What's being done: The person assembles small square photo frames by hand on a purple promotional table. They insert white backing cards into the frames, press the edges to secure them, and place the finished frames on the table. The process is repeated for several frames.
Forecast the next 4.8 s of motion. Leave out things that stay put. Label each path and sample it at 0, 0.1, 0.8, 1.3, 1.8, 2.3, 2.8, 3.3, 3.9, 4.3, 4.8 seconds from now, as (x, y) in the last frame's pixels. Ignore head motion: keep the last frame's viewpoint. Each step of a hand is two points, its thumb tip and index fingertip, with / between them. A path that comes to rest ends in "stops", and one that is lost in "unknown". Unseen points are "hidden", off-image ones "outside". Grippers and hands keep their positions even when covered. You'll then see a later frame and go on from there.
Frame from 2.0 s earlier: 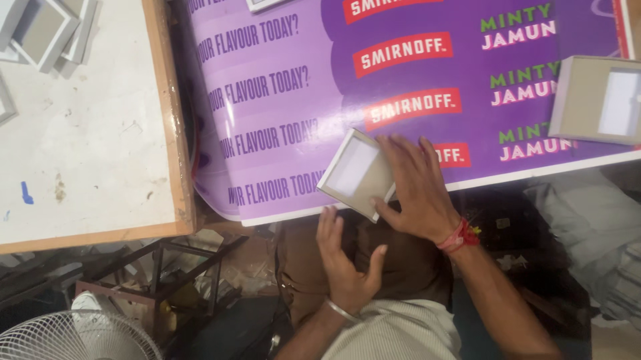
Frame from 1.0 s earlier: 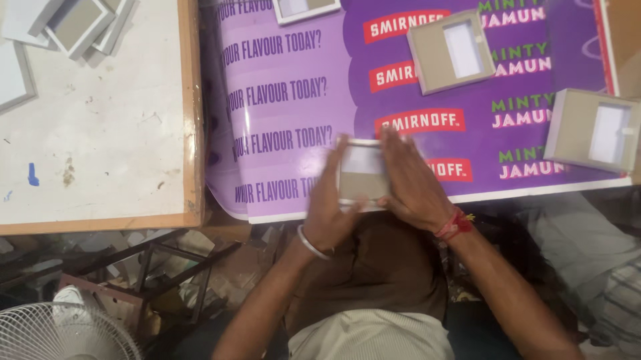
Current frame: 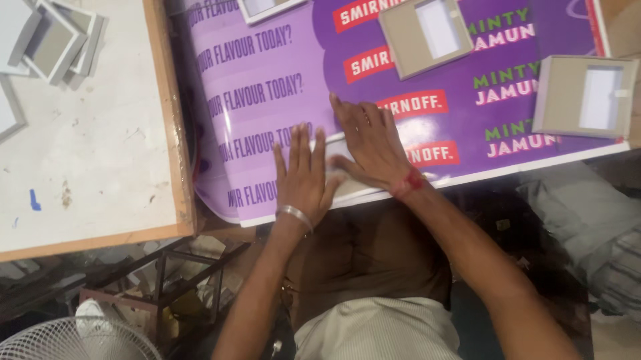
small square white-edged cardboard frame: (351, 172) (352, 176) outside stops
small square white-edged cardboard frame: (427, 34) (427, 34) (408, 51) (363, 158) (407, 125) (376, 177) (388, 187) (351, 177) (364, 175) (371, 171) (372, 194)
left hand: (342, 171)/(318, 129) (348, 193)/(313, 143) (324, 92)/(238, 5) (353, 190)/(318, 156) (358, 185)/(332, 153) (360, 207)/(341, 192) (383, 237)/(376, 230) (334, 186)/(308, 147) (373, 201)/(326, 149) (402, 214)/(377, 149) (332, 191)/(331, 187)
right hand: (325, 163)/(339, 98) (320, 136)/(338, 82) (394, 95)/(400, 64) (378, 196)/(361, 188) (400, 176)/(426, 134) (373, 191)/(372, 160) (371, 179)/(372, 158) (363, 198)/(371, 145) (367, 206)/(406, 151) (374, 233)/(388, 170) (406, 208)/(407, 204)

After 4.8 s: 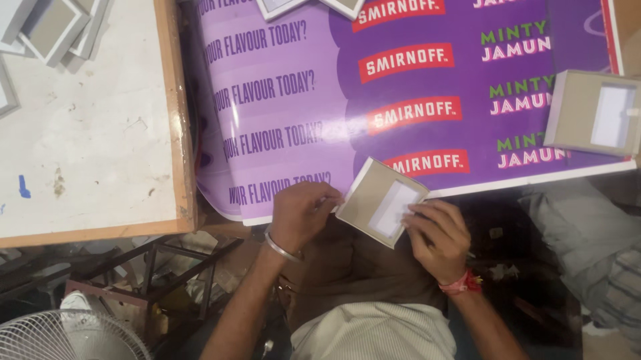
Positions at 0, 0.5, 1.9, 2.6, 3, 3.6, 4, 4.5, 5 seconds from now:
small square white-edged cardboard frame: (382, 202) (383, 183) (375, 177) (379, 183) (379, 180) (392, 173) (397, 163) (386, 164) (387, 179)
left hand: (339, 196)/(338, 192) (357, 188)/(356, 168) (344, 163)/(343, 146) (346, 167)/(343, 150) (346, 165)/(345, 144) (349, 154)/(342, 109) (435, 179)/(417, 112) (335, 129)/(316, 94) (405, 252)/(385, 180)
right hand: (413, 216)/(414, 212) (409, 188)/(408, 185) (408, 159)/(406, 130) (404, 149)/(387, 126) (393, 202)/(432, 123) (400, 168)/(440, 117) (388, 204)/(421, 115) (426, 158)/(449, 88) (378, 221)/(388, 145)

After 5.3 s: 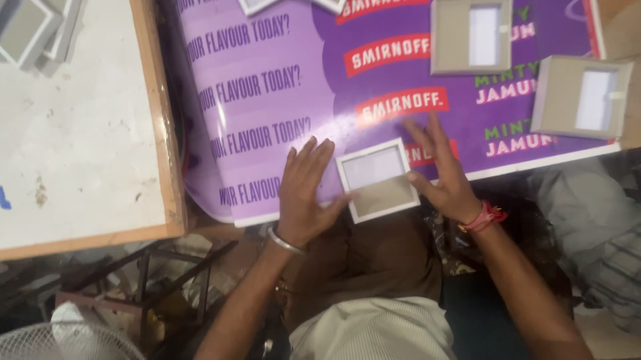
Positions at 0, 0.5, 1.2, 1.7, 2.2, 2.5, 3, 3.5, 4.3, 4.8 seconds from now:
small square white-edged cardboard frame: (378, 180) (377, 190) (365, 187) hidden hidden hidden hidden hidden hidden hidden
small square white-edged cardboard frame: (582, 97) (582, 97) (582, 97) (622, 104) (362, 171) (331, 170) (335, 172) (339, 177) (343, 180) (336, 176)
left hand: (356, 202)/(335, 155) (345, 162)/(342, 151) (355, 227)/(362, 155) (392, 151)/(336, 54) (355, 197)/(325, 156) (354, 193)/(313, 155) (354, 192)/(315, 153) (374, 194)/(350, 141) (331, 164)/(315, 134) (334, 166)/(324, 141)
right hand: (407, 178)/(429, 117) (380, 147)/(376, 126) (425, 193)/(428, 181) (515, 133)/(593, 91) (357, 204)/(361, 163) (361, 210)/(373, 166) (363, 196)/(407, 144) (366, 192)/(369, 145) (354, 215)/(339, 121) (355, 213)/(335, 126)

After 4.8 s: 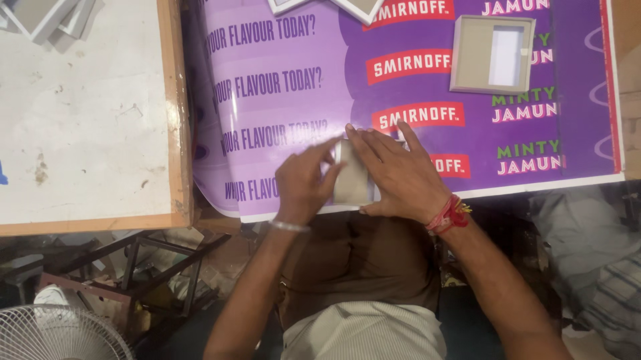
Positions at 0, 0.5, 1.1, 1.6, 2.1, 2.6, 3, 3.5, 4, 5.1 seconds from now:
small square white-edged cardboard frame: (369, 173) (366, 175) (368, 176) (363, 176) (365, 158) (364, 157) (367, 179) (365, 177) stops
left hand: (345, 166)/(339, 140) (345, 170)/(335, 142) (339, 159)/(332, 132) (338, 226)/(321, 199) (363, 222)/(327, 185) (370, 222)/(327, 183) (334, 187)/(304, 154) (334, 150)/(318, 116) (334, 151)/(321, 120) (338, 189)/(324, 161)
right hand: (362, 215)/(352, 127) (363, 215)/(350, 129) (362, 213)/(352, 129) (361, 211)/(348, 130) (373, 194)/(402, 130) (372, 163)/(385, 117) (372, 172)/(390, 125) (367, 172)/(365, 151) (377, 165)/(344, 142) (361, 169)/(360, 124)

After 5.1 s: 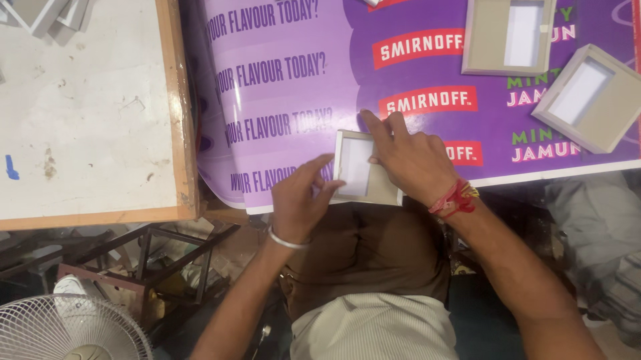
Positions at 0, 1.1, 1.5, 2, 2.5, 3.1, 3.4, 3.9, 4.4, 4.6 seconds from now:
small square white-edged cardboard frame: (369, 168) (361, 169) (360, 173) (355, 165) (361, 164) (360, 166) (357, 159) (357, 163) (356, 174) (360, 176)
left hand: (345, 179)/(331, 150) (335, 214)/(317, 198) (345, 189)/(315, 149) (306, 132)/(307, 77) (395, 189)/(372, 109) (406, 176)/(353, 71) (368, 173)/(319, 99) (344, 175)/(304, 103) (362, 217)/(347, 132) (356, 217)/(361, 140)
right hand: (369, 158)/(369, 111) (368, 160)/(376, 129) (381, 205)/(399, 167) (388, 163)/(424, 112) (364, 159)/(380, 86) (373, 149)/(402, 72) (344, 171)/(365, 111) (350, 177)/(356, 132) (356, 178)/(376, 125) (367, 178)/(385, 128)

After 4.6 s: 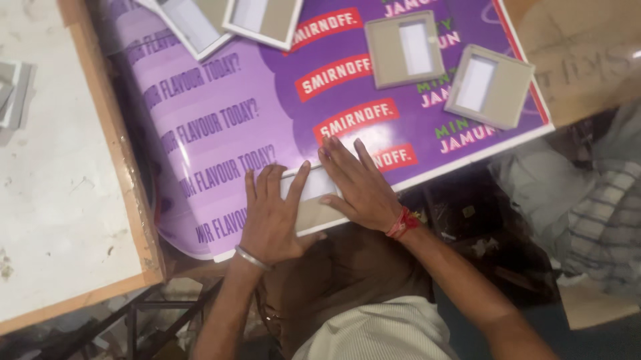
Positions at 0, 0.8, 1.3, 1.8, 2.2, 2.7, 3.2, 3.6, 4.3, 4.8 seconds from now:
small square white-edged cardboard frame: (489, 86) (495, 80) (329, 182) (325, 196) (319, 196) (329, 193) (335, 190) (328, 187) (329, 193) (324, 194)
left hand: (324, 236)/(305, 165) (366, 183)/(334, 134) (287, 167)/(273, 145) (334, 221)/(269, 183) (371, 213)/(323, 172) (334, 208)/(301, 181) (292, 174)/(282, 155) (298, 171)/(298, 162) (302, 205)/(290, 183) (308, 188)/(295, 176)
right hand: (322, 198)/(326, 147) (459, 124)/(488, 90) (334, 216)/(322, 199) (348, 211)/(388, 158) (343, 205)/(360, 155) (360, 184)/(353, 164) (364, 155)/(368, 114) (363, 156)/(347, 141) (340, 226)/(322, 163) (340, 239)/(308, 160)

